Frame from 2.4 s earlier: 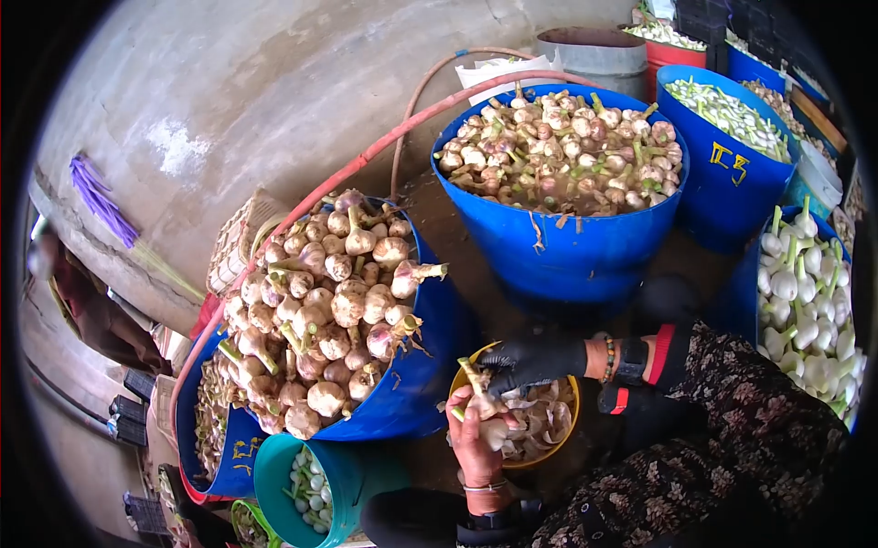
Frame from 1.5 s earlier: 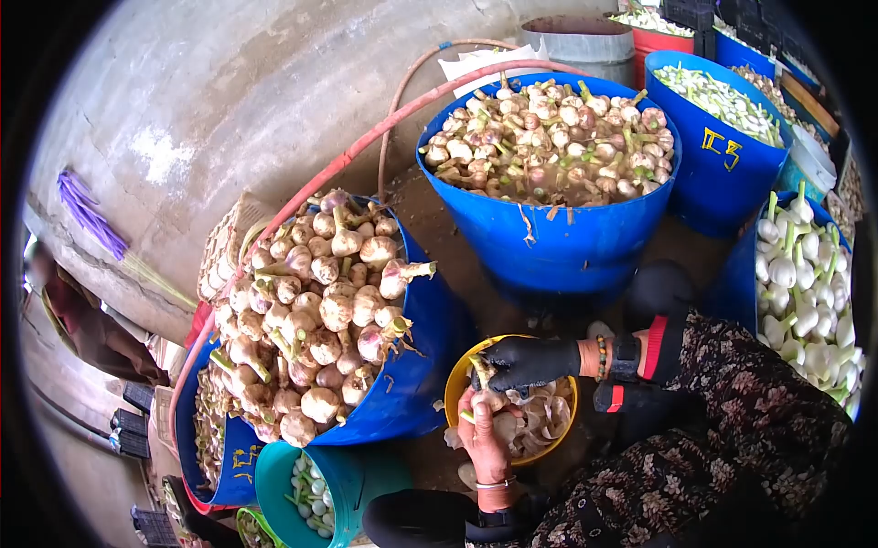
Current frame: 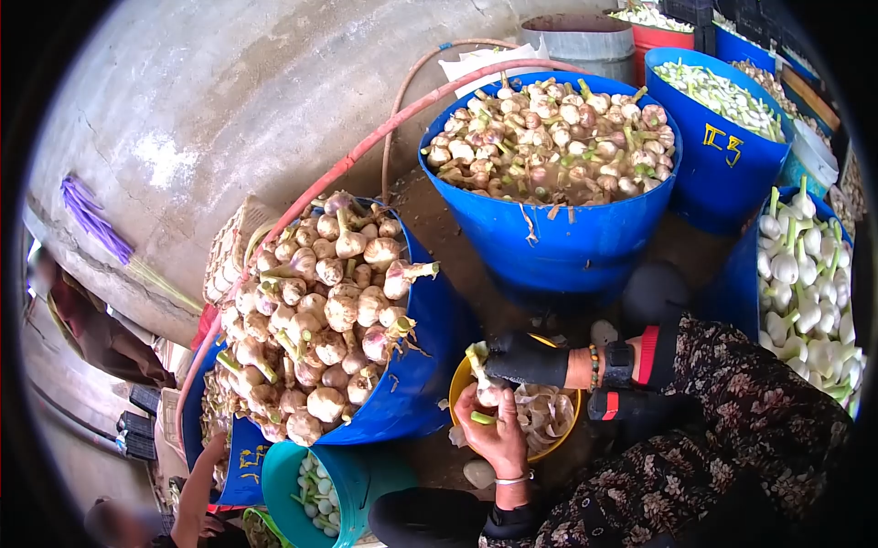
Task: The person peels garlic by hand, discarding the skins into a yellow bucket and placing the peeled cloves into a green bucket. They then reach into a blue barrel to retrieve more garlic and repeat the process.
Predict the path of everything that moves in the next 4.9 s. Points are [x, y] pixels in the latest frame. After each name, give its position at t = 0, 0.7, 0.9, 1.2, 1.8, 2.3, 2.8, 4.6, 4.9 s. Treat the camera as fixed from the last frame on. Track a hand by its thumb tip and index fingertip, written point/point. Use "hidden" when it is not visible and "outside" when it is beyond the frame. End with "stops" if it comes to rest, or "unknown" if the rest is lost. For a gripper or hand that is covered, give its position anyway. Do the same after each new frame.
garlic bulb with stalk: [488, 389] [485, 395] [488, 393] [472, 409] [474, 385] [478, 394] [469, 391] hidden hidden
small garlic bulb with green stalk: [481, 418] [475, 419] [472, 426] [455, 440] [472, 433] [466, 448] hidden hidden hidden
left hand: [506, 391]/[475, 387] [503, 396]/[480, 385] [507, 401]/[474, 386] [492, 414]/[454, 398] [488, 403]/[465, 394] [478, 409]/[472, 408] [481, 410]/[479, 401] [290, 487]/[286, 486] [342, 448]/[321, 442]
right hand: [485, 368]/[479, 370] [485, 377]/[475, 379] [481, 353]/[473, 353] [501, 375]/[488, 367] [473, 386]/[469, 373] [464, 364]/[458, 363] [493, 386]/[487, 376] [504, 410]/[495, 396] [500, 278]/[506, 276]

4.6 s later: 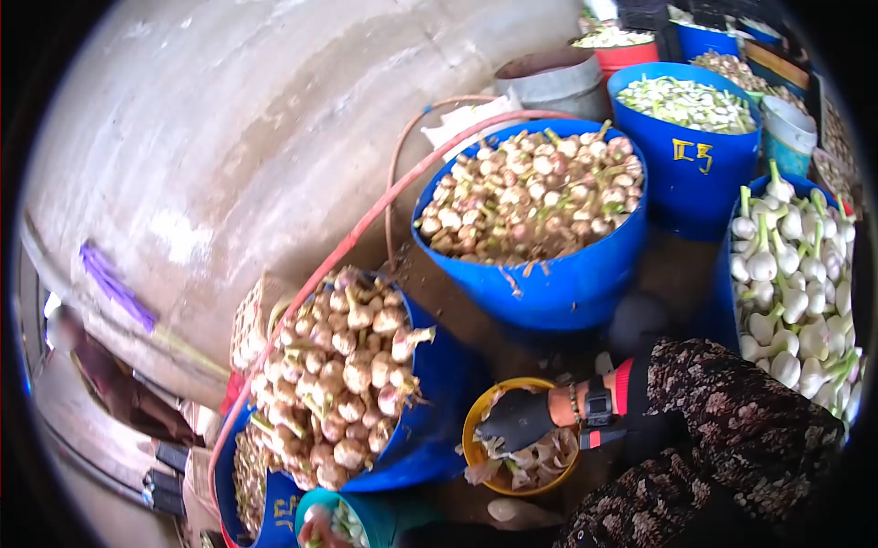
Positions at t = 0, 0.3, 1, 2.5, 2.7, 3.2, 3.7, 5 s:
large garlic bulb with stalk: hidden hidden [499, 229] [484, 447] [489, 449] [486, 446] [489, 446] [480, 441]
left hand: [320, 522]/[316, 521] [363, 486]/[346, 482] [501, 411]/[493, 406] [477, 457]/[478, 435] [495, 454]/[479, 436] [488, 445]/[476, 437] [489, 449]/[469, 437] [475, 459]/[457, 437]
right hand: [501, 446]/[493, 435] [476, 338]/[481, 335] [492, 211]/[497, 207] [493, 431]/[477, 423] [496, 434]/[481, 431] [490, 428]/[482, 427] [497, 440]/[486, 438] [502, 450]/[494, 444]

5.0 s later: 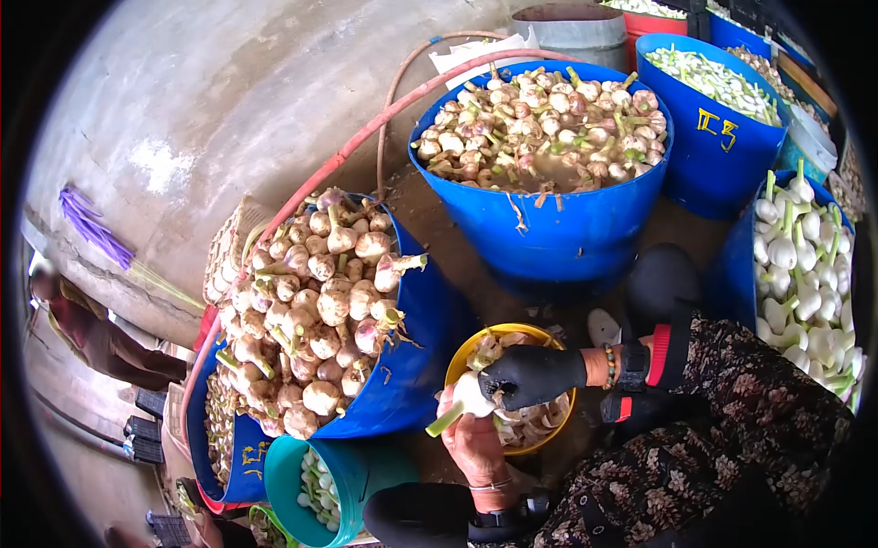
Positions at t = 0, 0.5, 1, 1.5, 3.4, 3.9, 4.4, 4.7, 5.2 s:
large garlic bulb with stalk: [473, 393] [462, 399] [479, 402] [471, 416] [452, 425] hidden hidden hidden hidden
left hand: [466, 415]/[445, 386] [475, 402]/[451, 406] [468, 421]/[452, 403] [455, 431]/[444, 396] [420, 415]/[434, 411] unknown
right hand: [498, 406]/[489, 398] [497, 396]/[490, 386] [491, 377]/[491, 365] [493, 402]/[477, 386] [484, 404]/[484, 412] unknown

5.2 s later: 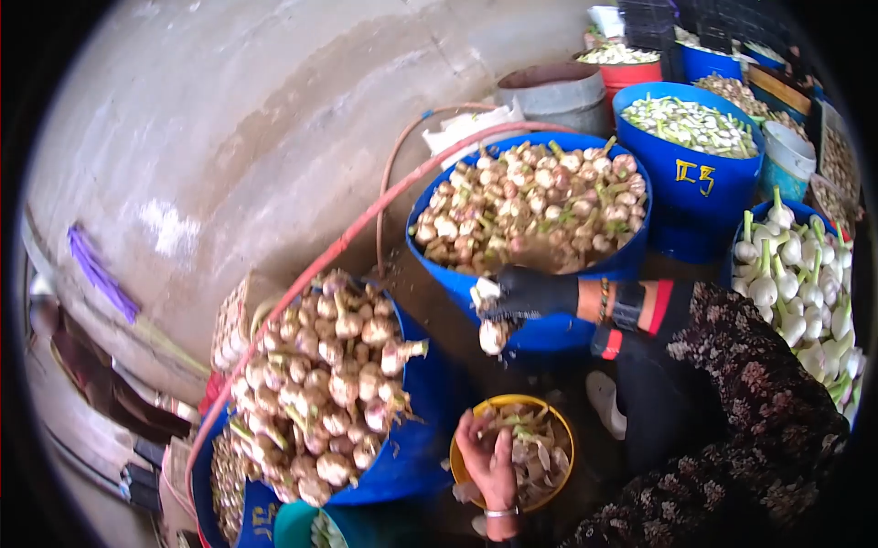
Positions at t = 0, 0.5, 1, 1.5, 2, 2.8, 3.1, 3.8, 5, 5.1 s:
pinkish garlic bulb with stalk: [492, 336] [463, 476] [475, 470] [485, 464] [491, 459] [492, 458] [486, 466] [490, 464] [505, 480] [512, 470]
small whitish garlic bulb: [484, 293] [478, 444] [484, 444] [480, 440] [482, 437] [485, 433] hidden hidden hidden hidden
left hand: [504, 431]/[469, 414] [480, 474]/[454, 462] [489, 465]/[455, 457] [491, 464]/[472, 446] [462, 467]/[500, 453] [489, 462]/[484, 449] [487, 466]/[498, 459] [511, 458]/[479, 458] [486, 485]/[500, 467] [497, 476]/[503, 456]
right hand: [481, 314]/[485, 311] [484, 449]/[472, 442] [490, 453]/[484, 456] [490, 453]/[478, 449] [488, 446]/[483, 445] [492, 438]/[478, 441] [500, 456]/[484, 451] [497, 460]/[489, 450] [498, 460]/[487, 458] [495, 449]/[483, 449]

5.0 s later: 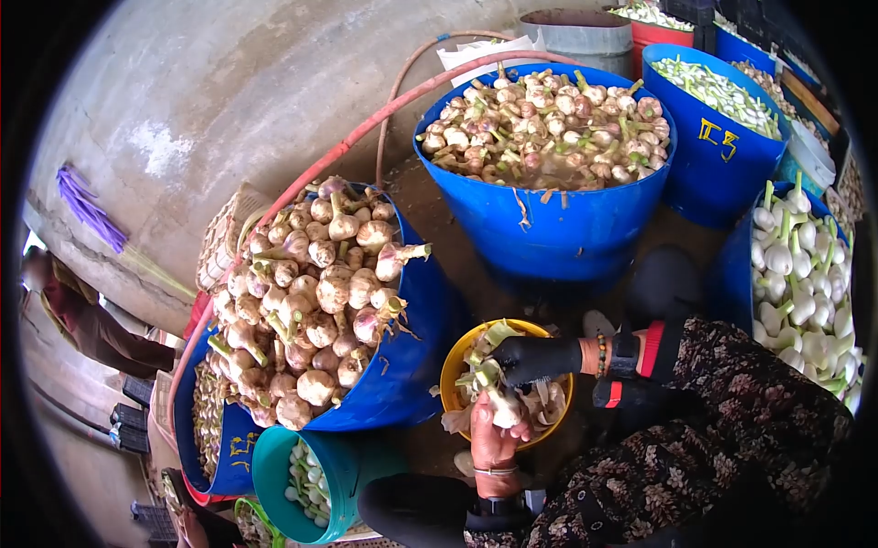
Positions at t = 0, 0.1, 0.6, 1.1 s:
pinkish garlic bulb with stalk: [506, 410] [515, 399] [495, 403] [479, 403]
left hand: [486, 413]/[501, 394] [498, 403]/[504, 382] [491, 423]/[474, 387] [464, 418]/[457, 385]
right hand: [500, 385]/[487, 382] [497, 373]/[483, 372] [509, 353]/[504, 343] [494, 390]/[487, 383]

